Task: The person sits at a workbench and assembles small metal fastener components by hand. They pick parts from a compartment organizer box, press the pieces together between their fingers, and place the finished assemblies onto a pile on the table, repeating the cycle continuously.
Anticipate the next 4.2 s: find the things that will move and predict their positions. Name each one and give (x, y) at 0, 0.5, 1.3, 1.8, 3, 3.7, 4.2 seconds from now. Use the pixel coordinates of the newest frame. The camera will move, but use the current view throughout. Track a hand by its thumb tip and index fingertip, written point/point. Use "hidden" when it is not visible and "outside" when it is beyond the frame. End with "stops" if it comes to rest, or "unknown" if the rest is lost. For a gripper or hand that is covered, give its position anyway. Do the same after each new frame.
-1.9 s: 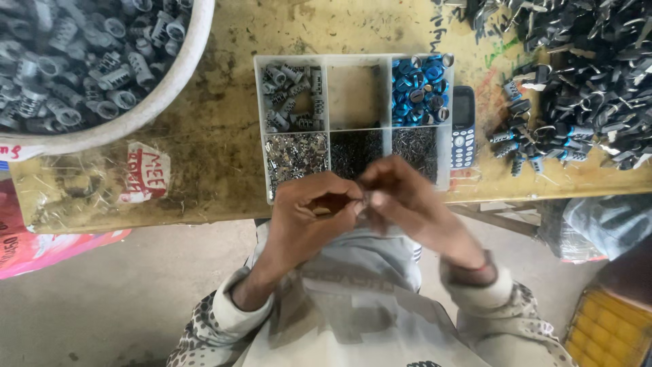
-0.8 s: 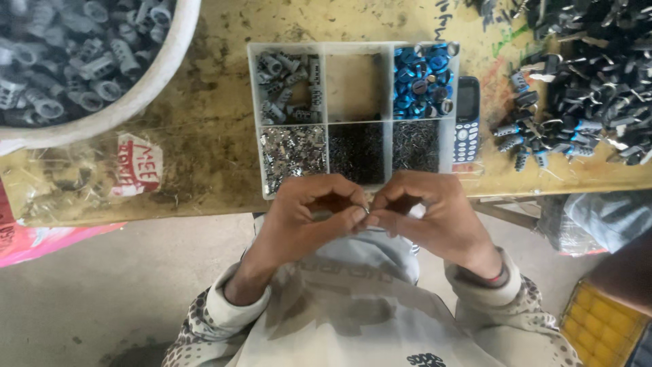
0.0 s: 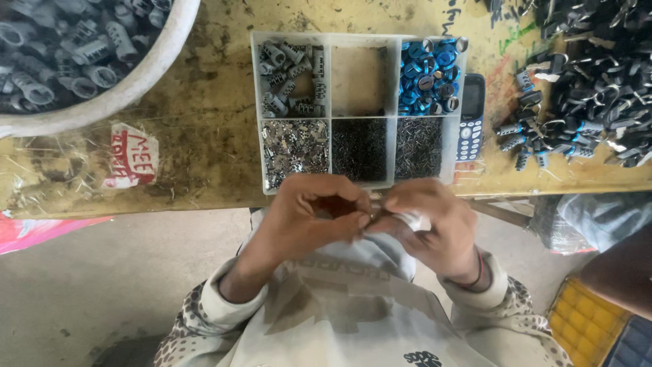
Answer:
grey lock cylinder: hidden hidden (259, 92) (361, 190) (381, 202) (384, 188) (400, 200)
blue metal cap: hidden hidden hidden hidden hidden (466, 111) (412, 199)
small silver metal piece: (371, 214) (324, 231) (287, 214) (341, 208) hidden hidden hidden
left hand: (362, 221)/(367, 209) (321, 234)/(322, 225) (281, 216)/(284, 209) (335, 210)/(336, 202) (364, 211)/(367, 200) (372, 197)/(379, 188) (390, 221)/(393, 208)
right hand: (369, 224)/(384, 204) (332, 140)/(330, 137) (261, 107)/(253, 85) (366, 198)/(348, 177) (396, 216)/(386, 180) (462, 114)/(461, 109) (418, 211)/(408, 188)

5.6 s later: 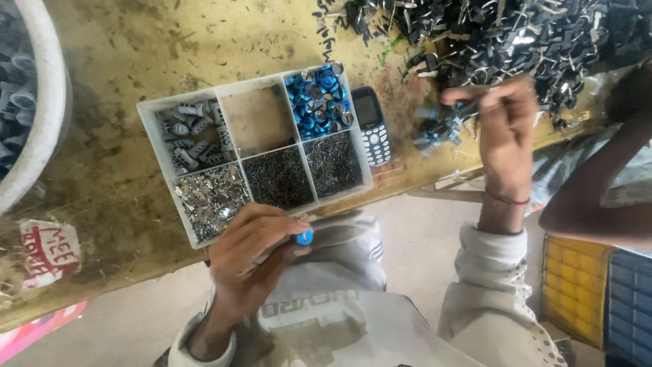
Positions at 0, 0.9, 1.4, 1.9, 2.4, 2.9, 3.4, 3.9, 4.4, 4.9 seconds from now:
bunch of keys with blue-capped lock cylinders: (448, 122) (405, 207) (377, 263) (437, 184) outside outside hidden hidden hidden hidden
left hand: (309, 244)/(301, 226) (342, 270)/(341, 245) outside outside outside unknown
right hand: (488, 101)/(480, 109) (370, 249)/(331, 220) (423, 312)/(374, 272) (479, 182)/(473, 127) outside outside (243, 23)/outside (272, 186)/(277, 176) (265, 201)/(267, 194) (277, 181)/(275, 175)

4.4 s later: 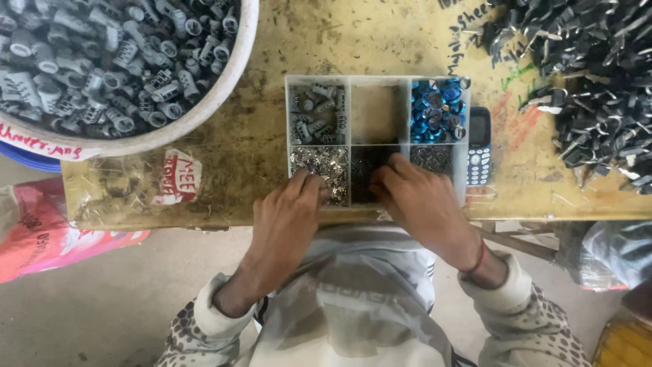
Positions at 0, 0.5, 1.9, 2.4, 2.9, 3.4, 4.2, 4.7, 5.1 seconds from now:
small silver metal piece: hidden (324, 178) (401, 187) (390, 189) (368, 181) (366, 180) (388, 190) (379, 179) (380, 179)
left hand: (318, 195)/(320, 191) (320, 180)/(320, 169) (388, 190)/(396, 177) (376, 192)/(384, 176) (357, 183)/(363, 170) (356, 182)/(361, 169) (375, 194)/(379, 172) (374, 185)/(380, 178) (372, 184)/(376, 176)
right hand: (378, 187)/(381, 182) (389, 174)/(390, 167) (406, 185)/(394, 184) (397, 187)/(389, 185) (384, 184)/(379, 173) (375, 190)/(372, 176) (396, 196)/(394, 186) (434, 177)/(435, 168) (442, 156)/(439, 150)

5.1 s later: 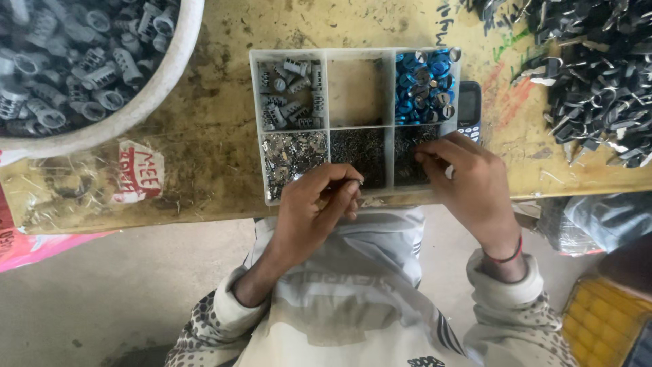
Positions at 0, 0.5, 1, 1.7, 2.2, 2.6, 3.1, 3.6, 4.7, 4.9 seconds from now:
grey lock cylinder: hidden hidden hidden hidden hidden (276, 104) (283, 108) (338, 195) (364, 203) (360, 198)
small silver metal piece: (360, 182) (375, 194) (369, 204) (342, 212) (312, 201) (294, 198) (301, 204) hidden hidden hidden
left hand: (352, 189)/(356, 180) (365, 200)/(371, 192) (358, 210)/(363, 203) (333, 215)/(340, 214) (305, 214)/(306, 202) (286, 201)/(291, 195) (292, 207)/(295, 205) (312, 206)/(315, 207) (359, 208)/(362, 198) (347, 201)/(354, 192)
right hand: (426, 155)/(424, 148) (385, 204)/(389, 197) (376, 208)/(386, 194) (356, 220)/(355, 217) (330, 210)/(319, 196) (276, 115)/(280, 87) (288, 120)/(293, 96) (358, 193)/(334, 178) (423, 155)/(419, 139) (429, 90)/(435, 89)

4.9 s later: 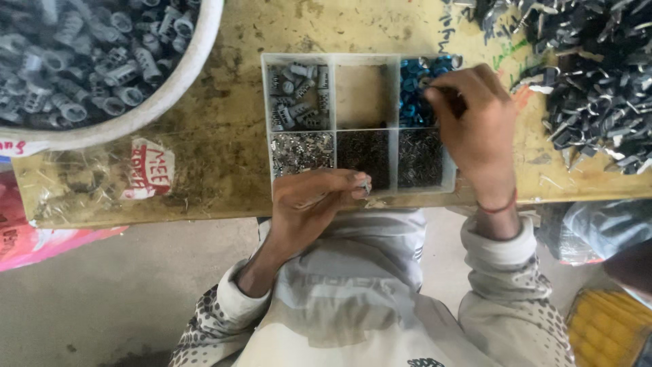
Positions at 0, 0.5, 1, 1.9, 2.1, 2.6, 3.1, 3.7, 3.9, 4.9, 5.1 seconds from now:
grey lock cylinder: (364, 186) (362, 185) (388, 198) (360, 184) (362, 182) (363, 182) (375, 197) (387, 206) (406, 188) (502, 100) (502, 100)
blue metal cap: hidden (419, 152) (398, 197) (366, 182) (368, 181) (369, 181) (380, 195) hidden hidden (504, 112) (504, 112)
black-headed key: hidden hidden hidden hidden hidden (558, 78) (508, 159) (405, 206) (424, 194) (509, 138) (509, 138)
small silver metal piece: hidden hidden hidden hidden hidden hidden hidden hidden hidden (316, 168) (339, 178)
left hand: (351, 189)/(358, 179) (351, 193)/(356, 184) (375, 221)/(385, 207) (382, 187)/(382, 168) (374, 183)/(374, 163) (378, 189)/(380, 166) (403, 207)/(412, 189) (398, 221)/(398, 190) (327, 186)/(323, 169) (305, 179)/(314, 165) (326, 184)/(334, 174)
right hand: (430, 85)/(435, 84) (429, 141)/(426, 124) (414, 205)/(407, 188) (487, 145)/(473, 132) (562, 85)/(558, 75) (585, 81)/(590, 72) (544, 146)/(555, 128) (447, 207)/(440, 175) (522, 147)/(534, 121) (387, 160)/(387, 158) (386, 161)/(386, 161)

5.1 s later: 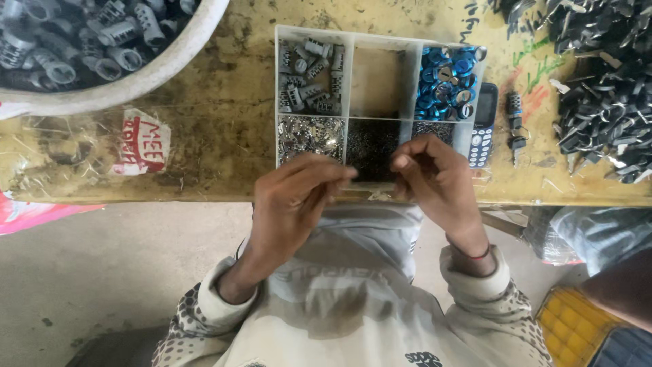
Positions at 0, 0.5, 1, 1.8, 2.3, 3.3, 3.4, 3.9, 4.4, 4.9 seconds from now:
small silver metal piece: (354, 174) (392, 177) (409, 176) (397, 181) (386, 176) (380, 186) (367, 175) (366, 171) (380, 182) (414, 191)
left hand: (339, 180)/(349, 170) (381, 177)/(386, 167) (399, 182)/(404, 168) (386, 187)/(393, 173) (379, 178)/(380, 162) (373, 188)/(376, 175) (364, 179)/(367, 169) (362, 170)/(366, 163) (374, 183)/(378, 177) (405, 190)/(412, 184)
right hand: (400, 159)/(400, 159) (409, 166)/(403, 168) (415, 173)/(403, 179) (404, 180)/(401, 182) (394, 172)/(399, 171) (405, 166)/(404, 146) (428, 149)/(423, 142) (433, 150)/(437, 144) (457, 152)/(461, 145) (416, 201)/(424, 192)

